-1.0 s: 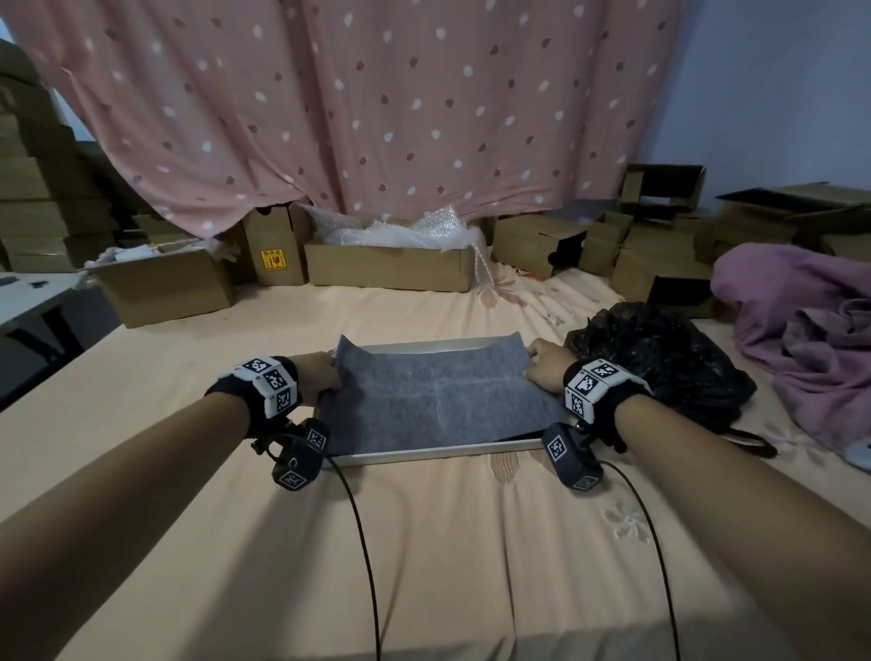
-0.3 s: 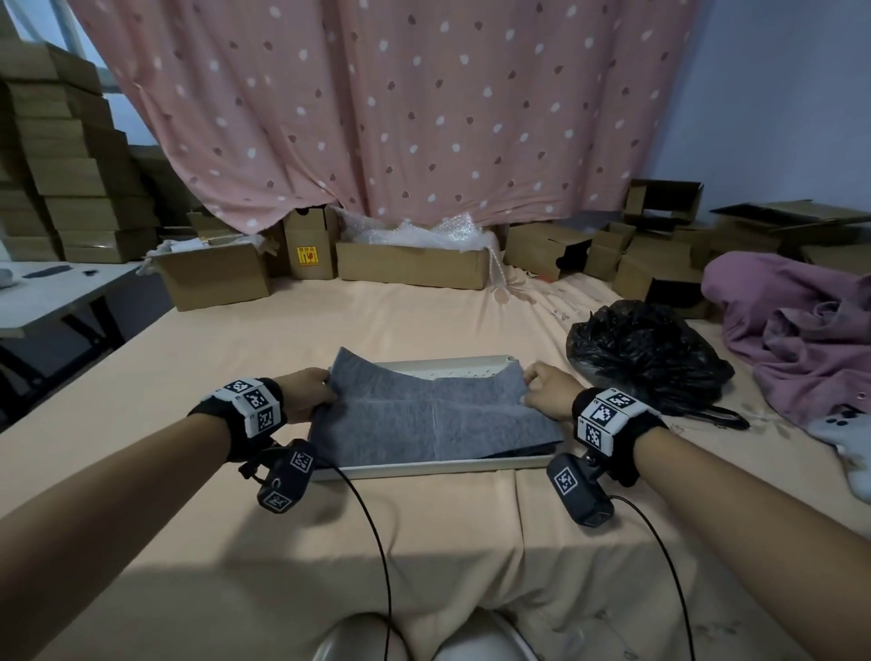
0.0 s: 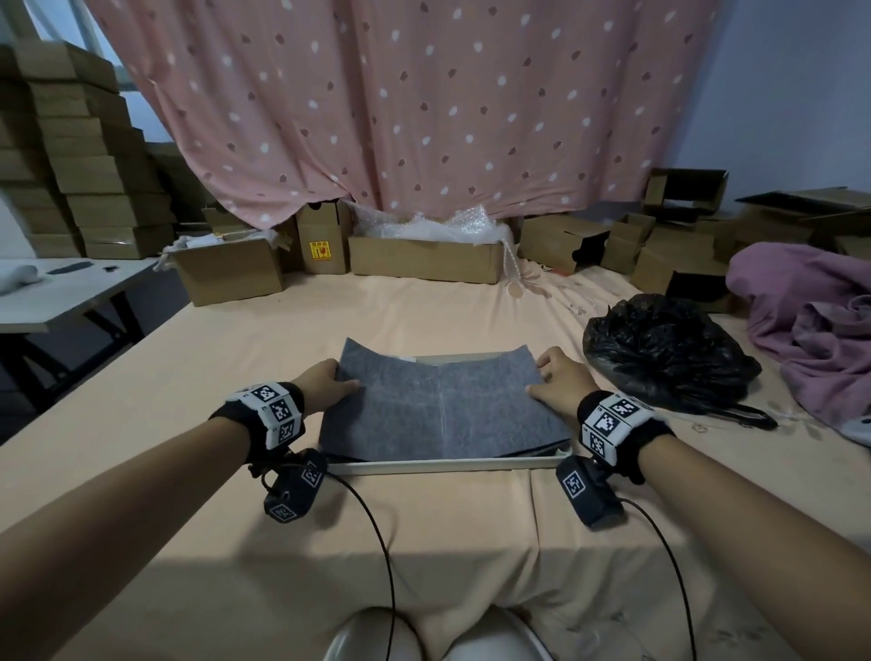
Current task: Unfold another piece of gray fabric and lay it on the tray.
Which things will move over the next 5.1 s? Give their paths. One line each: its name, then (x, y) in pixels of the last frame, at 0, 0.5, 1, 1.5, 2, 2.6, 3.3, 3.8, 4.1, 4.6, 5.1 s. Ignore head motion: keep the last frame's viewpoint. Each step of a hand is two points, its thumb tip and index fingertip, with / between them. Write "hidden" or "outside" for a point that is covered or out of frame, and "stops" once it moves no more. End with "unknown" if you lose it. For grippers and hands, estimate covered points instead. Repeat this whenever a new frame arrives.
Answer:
left hand: (356, 383)/(343, 380) (334, 407)/(336, 395) (340, 371)/(326, 379) (340, 378)/(333, 386) (340, 386)/(349, 380) (341, 444)/(358, 390) (343, 456)/(356, 377) (375, 457)/(406, 388) (347, 457)/(401, 388) (329, 444)/(365, 391) (333, 412)/(352, 422)
right hand: (529, 388)/(540, 372) (550, 415)/(550, 407) (538, 362)/(543, 362) (533, 362)/(529, 359) (528, 375)/(531, 375) (518, 441)/(537, 404) (529, 467)/(526, 382) (455, 460)/(437, 395) (488, 461)/(458, 398) (515, 430)/(501, 410) (543, 439)/(536, 445)

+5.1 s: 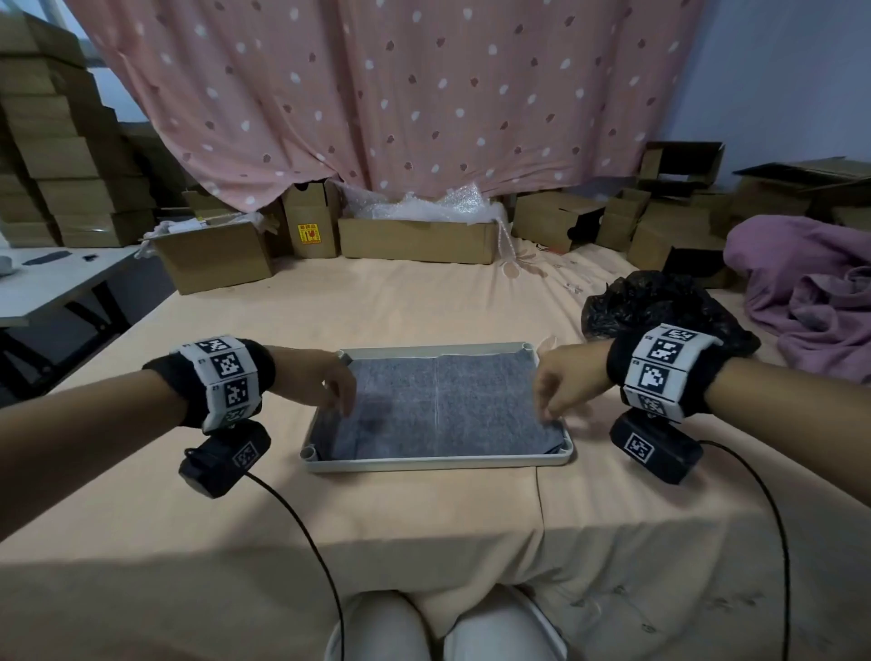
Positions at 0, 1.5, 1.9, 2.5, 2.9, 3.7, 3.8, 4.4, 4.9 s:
left hand: (330, 399)/(350, 409) (351, 440)/(383, 366) (405, 449)/(432, 375) (354, 420)/(364, 385) (355, 401)/(376, 394) (321, 443)/(319, 459) (320, 431)/(326, 462) (320, 382)/(337, 393) (328, 376)/(345, 379)
right hand: (545, 419)/(538, 425) (515, 440)/(484, 369) (449, 433)/(424, 374) (498, 414)/(514, 377) (487, 399)/(477, 388) (557, 451)/(535, 455) (547, 439)/(531, 447) (535, 379)/(527, 382) (538, 377)/(529, 385)

